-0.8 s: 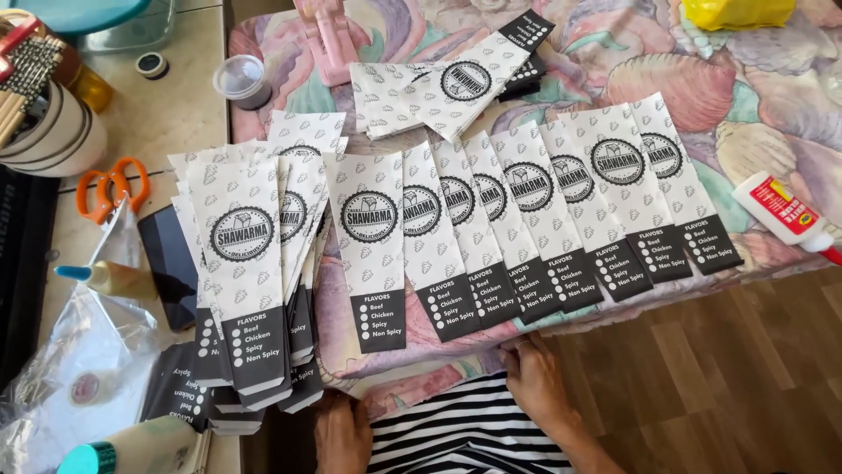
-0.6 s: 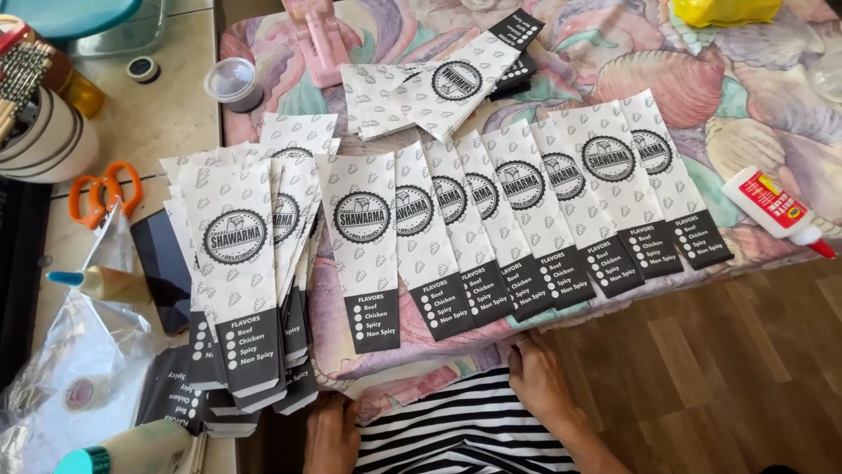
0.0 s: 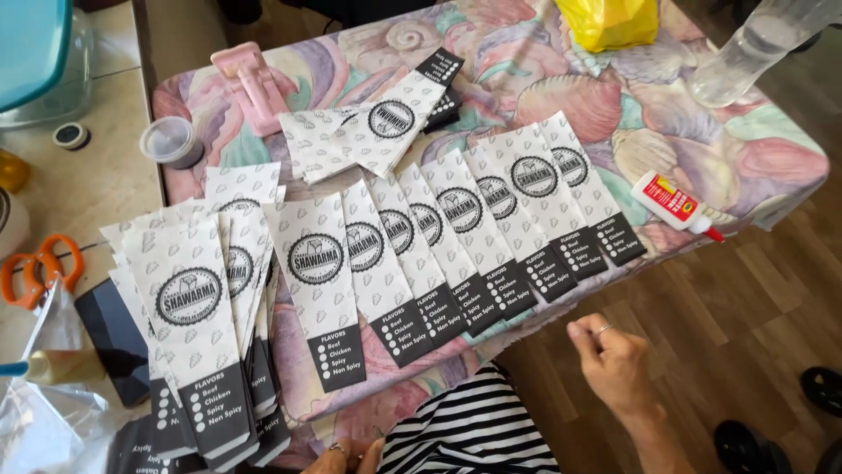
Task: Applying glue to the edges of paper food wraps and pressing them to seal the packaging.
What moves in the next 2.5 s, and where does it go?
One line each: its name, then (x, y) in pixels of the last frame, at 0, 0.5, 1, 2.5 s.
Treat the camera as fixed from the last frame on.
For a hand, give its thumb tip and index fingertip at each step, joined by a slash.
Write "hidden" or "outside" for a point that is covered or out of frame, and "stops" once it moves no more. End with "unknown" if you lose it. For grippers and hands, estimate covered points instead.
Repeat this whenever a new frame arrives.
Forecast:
bunch of shawarma paper wraps: (460, 242) (461, 241) (445, 250) (437, 280)
left hand: (378, 437)/(365, 461) (373, 294)/(322, 265) (400, 264)/(354, 248) (434, 292)/(411, 313)
right hand: (573, 328)/(579, 338) (563, 224)/(585, 188) (503, 236)/(525, 212) (450, 289)/(486, 232)

